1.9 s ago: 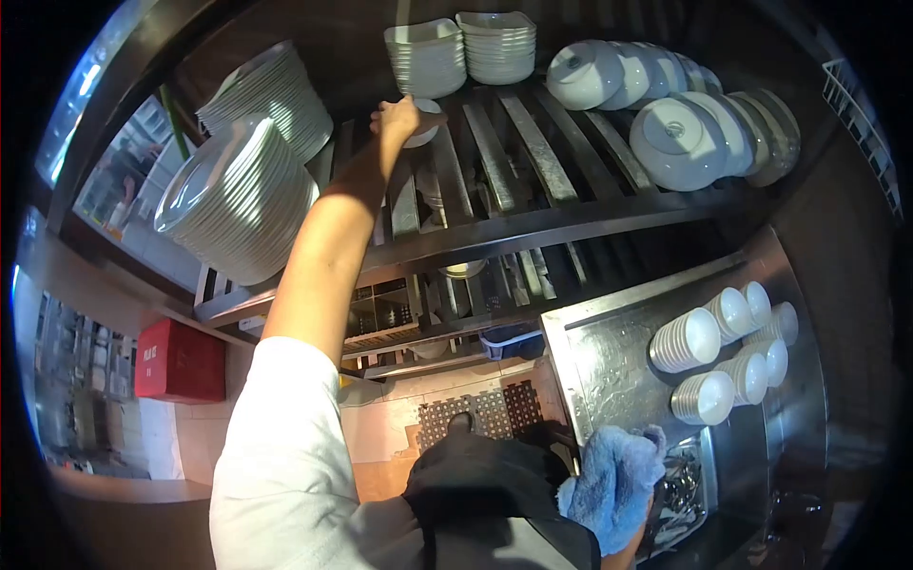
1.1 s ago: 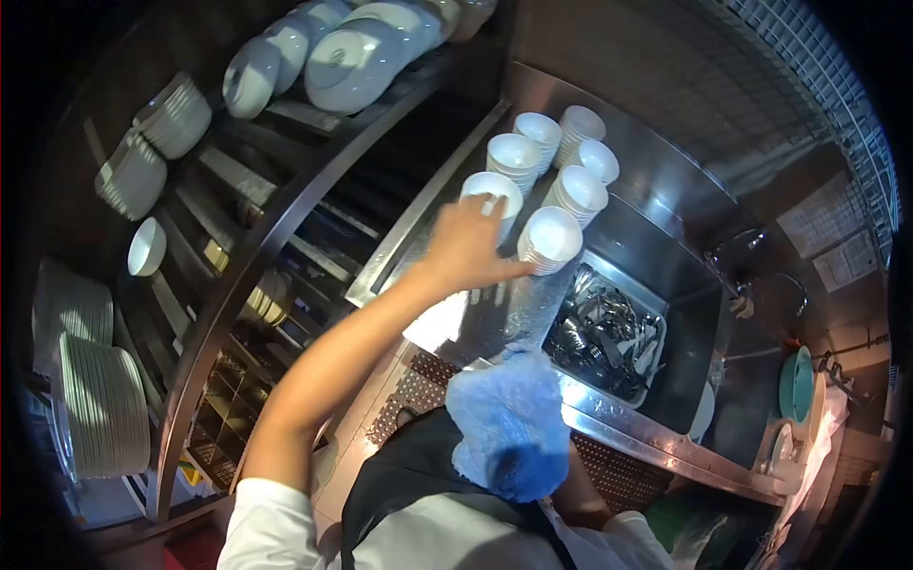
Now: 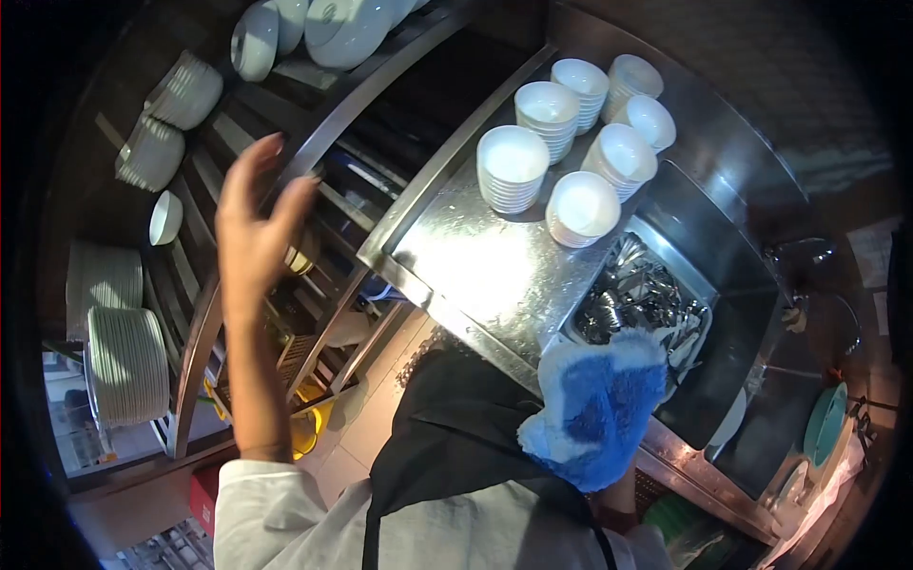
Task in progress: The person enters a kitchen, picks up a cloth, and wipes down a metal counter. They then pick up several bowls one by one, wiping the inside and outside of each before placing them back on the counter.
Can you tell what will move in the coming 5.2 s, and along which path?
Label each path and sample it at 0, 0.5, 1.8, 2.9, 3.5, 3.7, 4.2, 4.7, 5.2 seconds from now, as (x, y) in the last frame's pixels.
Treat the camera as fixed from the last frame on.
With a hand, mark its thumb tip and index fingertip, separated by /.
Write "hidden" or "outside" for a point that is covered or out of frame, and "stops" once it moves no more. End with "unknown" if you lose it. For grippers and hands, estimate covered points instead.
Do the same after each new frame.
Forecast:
blue cloth: (596, 408) (395, 356) (299, 303) (311, 307) (290, 318) (288, 326) (306, 304) (335, 327) (324, 391)
left hand: (312, 182)/(281, 143) (408, 395)/(395, 317) (300, 303)/(310, 297) (310, 313)/(316, 299) (291, 325)/(296, 312) (287, 332)/(293, 319) (306, 309)/(313, 297) (332, 330)/(340, 321) (324, 400)/(329, 386)
right hand: (613, 355)/(598, 335) (416, 356)/(414, 352) (574, 320)/(610, 308) (555, 300)/(586, 290) (414, 234)/(433, 202) (426, 236)/(453, 207) (688, 371)/(709, 367) (679, 360)/(688, 350) (726, 461)/(758, 426)

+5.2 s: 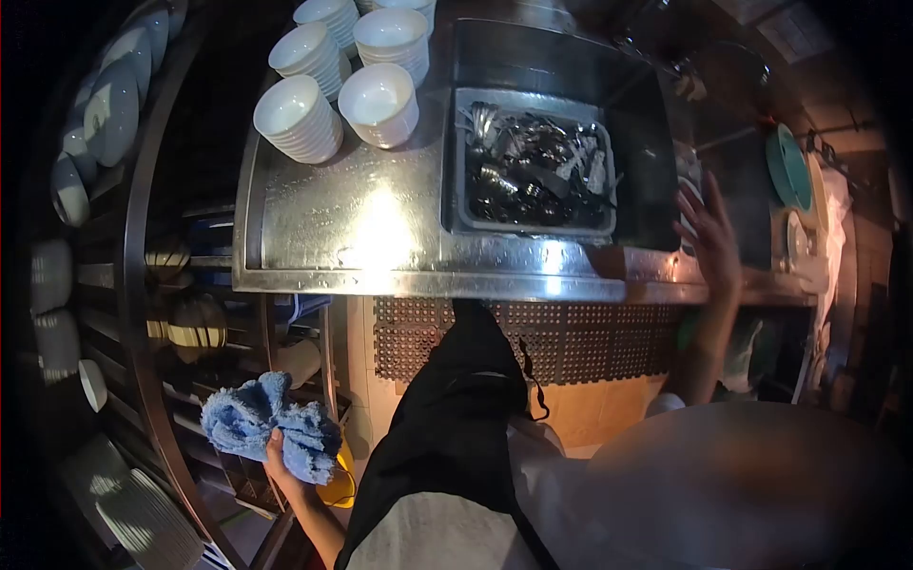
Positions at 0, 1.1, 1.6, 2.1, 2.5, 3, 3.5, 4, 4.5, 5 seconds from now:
blue cloth: (271, 425) (314, 487) (320, 418) (296, 361) (251, 362) (252, 314) (335, 333) (318, 371) (380, 312) (366, 336)
small white bowl: (93, 385) (93, 385) (93, 385) (93, 385) (93, 384) (101, 368) (294, 362) (336, 397) (316, 369) (324, 381)
left hand: (272, 433)/(275, 418) (318, 493)/(305, 475) (328, 425)/(299, 402) (330, 415)/(225, 361) (86, 394)/(94, 411) (98, 405)/(93, 385) (249, 374)/(273, 335) (306, 394)/(320, 365) (287, 394)/(303, 364) (286, 384)/(303, 357)
right hand: (705, 235)/(714, 182) (499, 326)/(481, 317) (499, 301)/(489, 291) (313, 384)/(300, 333) (246, 364)/(242, 341) (241, 322)/(251, 286) (324, 292)/(320, 285) (339, 373)/(292, 351) (361, 308)/(355, 268) (336, 335)/(340, 306)

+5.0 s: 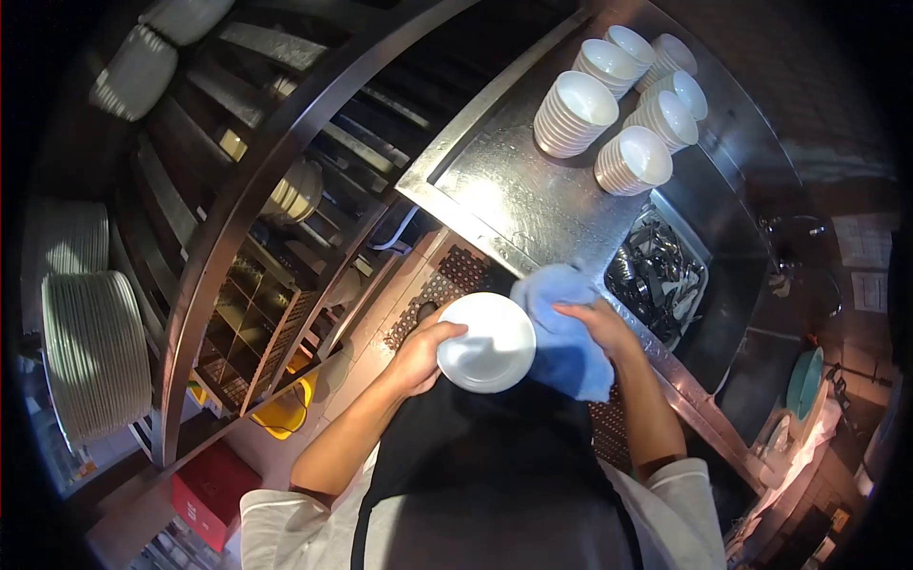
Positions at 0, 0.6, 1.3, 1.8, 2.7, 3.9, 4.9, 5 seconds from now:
blue cloth: (562, 331) (557, 354) (552, 355) (555, 350) (556, 347) (529, 357) (589, 359) (559, 315)
small white bowl: (485, 342) (484, 361) (479, 362) (482, 359) (485, 356) (495, 356) (449, 274) (479, 299)
left hand: (463, 324)/(480, 308) (492, 324)/(476, 317) (477, 324)/(465, 324) (479, 321)/(472, 318) (485, 316)/(473, 317) (487, 372)/(499, 308) (420, 282)/(449, 243) (446, 302)/(480, 259)
right hand: (547, 315)/(539, 289) (535, 353)/(529, 315) (531, 351)/(527, 319) (536, 347)/(532, 317) (539, 345)/(536, 313) (519, 352)/(524, 319) (584, 332)/(591, 305) (548, 313)/(564, 269)

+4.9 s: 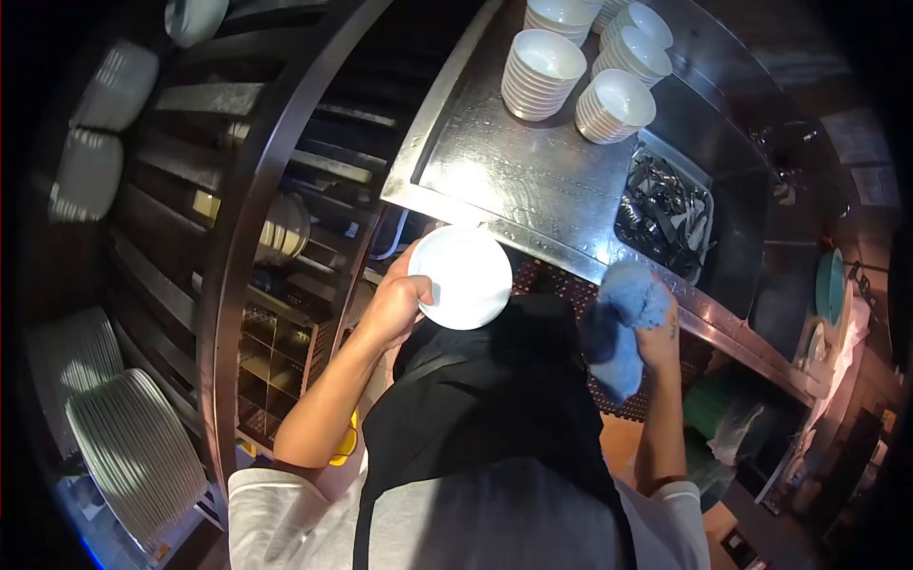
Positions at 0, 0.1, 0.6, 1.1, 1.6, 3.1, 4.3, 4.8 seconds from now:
blue cloth: (622, 325) (582, 291) (669, 293) (643, 320) (630, 318) (668, 234) (639, 289) (642, 262)
small white bowl: (459, 276) (497, 294) (499, 209) (496, 156) (503, 148) stops
small white bowl: (622, 100) (622, 100) (622, 100) (622, 100) (622, 100) (668, 192) (645, 220) (518, 134)
left hand: (433, 294)/(451, 244) (464, 307)/(487, 252) (474, 205)/(466, 187) (480, 143)/(475, 140) (558, 67)/(527, 19) (688, 193)/(678, 187) (646, 262)/(679, 203) (545, 160)/(540, 98)
right hand: (611, 299)/(611, 270) (570, 291)/(575, 242) (671, 273)/(671, 256) (659, 317)/(651, 295) (653, 327)/(635, 294) (661, 231)/(683, 214) (644, 225)/(620, 220) (675, 228)/(643, 223)

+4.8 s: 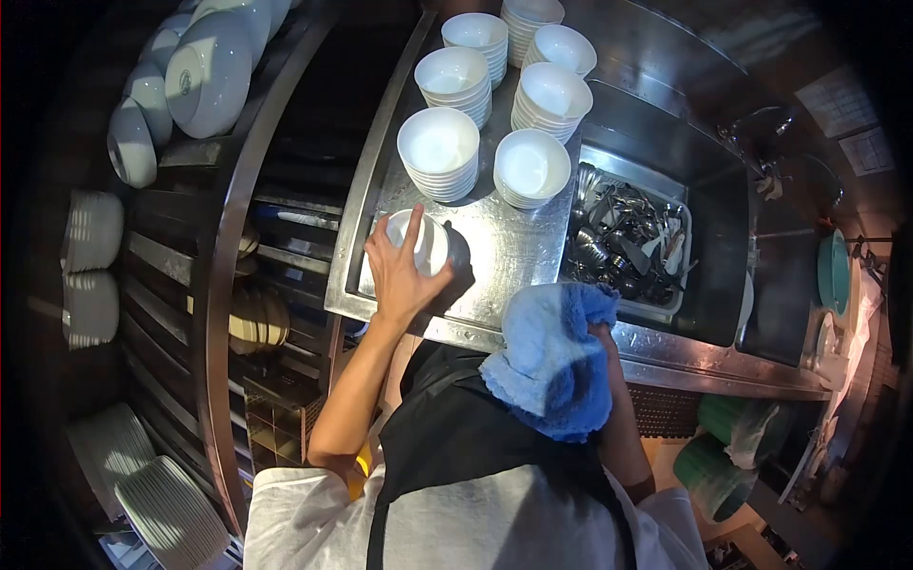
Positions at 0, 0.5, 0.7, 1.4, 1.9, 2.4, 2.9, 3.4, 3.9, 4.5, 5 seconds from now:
blue cloth: (553, 356) (556, 353) (557, 352) (557, 350) (553, 332) (505, 319) (551, 361) (551, 332) (547, 360) (545, 329) (583, 339)
small white bowl: (415, 244) (415, 242) (415, 242) (412, 246) (492, 313) (488, 325) (503, 300) (511, 302) (504, 318) (416, 245) (412, 245)
left hand: (446, 264)/(424, 206) (441, 260)/(423, 208) (442, 260)/(418, 207) (433, 269)/(379, 218) (497, 377)/(433, 243) (438, 278)/(502, 278) (510, 347)/(508, 249) (452, 263)/(513, 241) (524, 352)/(532, 281) (449, 259)/(418, 214) (557, 189)/(531, 118)
right hand: (589, 316)/(559, 310) (592, 313)/(566, 304) (591, 313)/(564, 303) (601, 312)/(565, 304) (535, 317)/(533, 294) (499, 352)/(497, 297) (522, 312)/(508, 304) (586, 287)/(564, 270) (538, 284)/(506, 276) (575, 274)/(540, 276) (626, 293)/(587, 281)

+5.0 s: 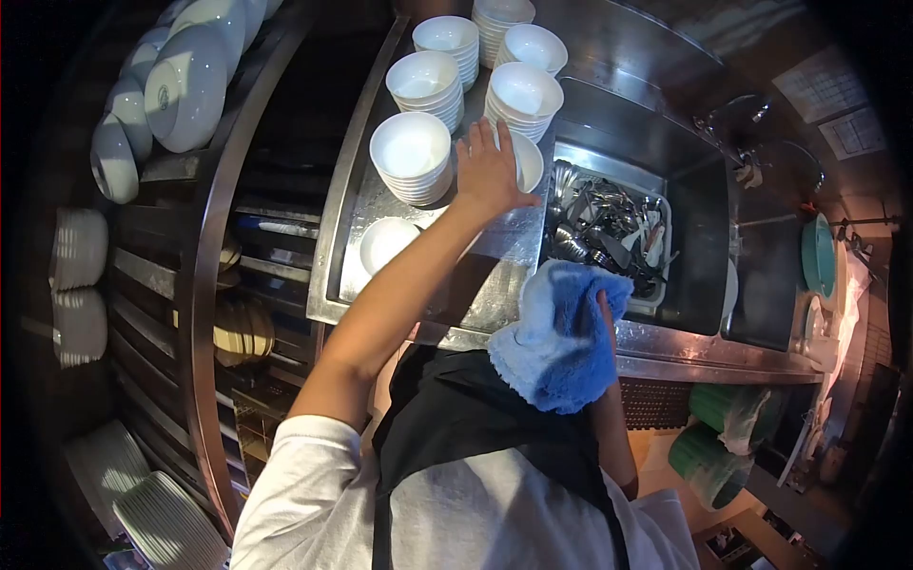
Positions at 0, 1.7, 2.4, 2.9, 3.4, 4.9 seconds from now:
blue cloth: (562, 335) (481, 301) (553, 292) (531, 337) (489, 330) (569, 303)
small white bowl: (514, 162) (466, 275) (455, 283) (496, 308) (378, 249) hidden
left hand: (530, 188)/(501, 118) (432, 265)/(477, 254) (400, 272)/(455, 244) (492, 319)/(474, 255) (416, 264)/(367, 209) (530, 192)/(502, 133)
right hand: (602, 287)/(562, 277) (483, 319)/(484, 275) (573, 290)/(543, 283) (550, 279)/(506, 277) (490, 286)/(467, 295) (594, 278)/(568, 274)

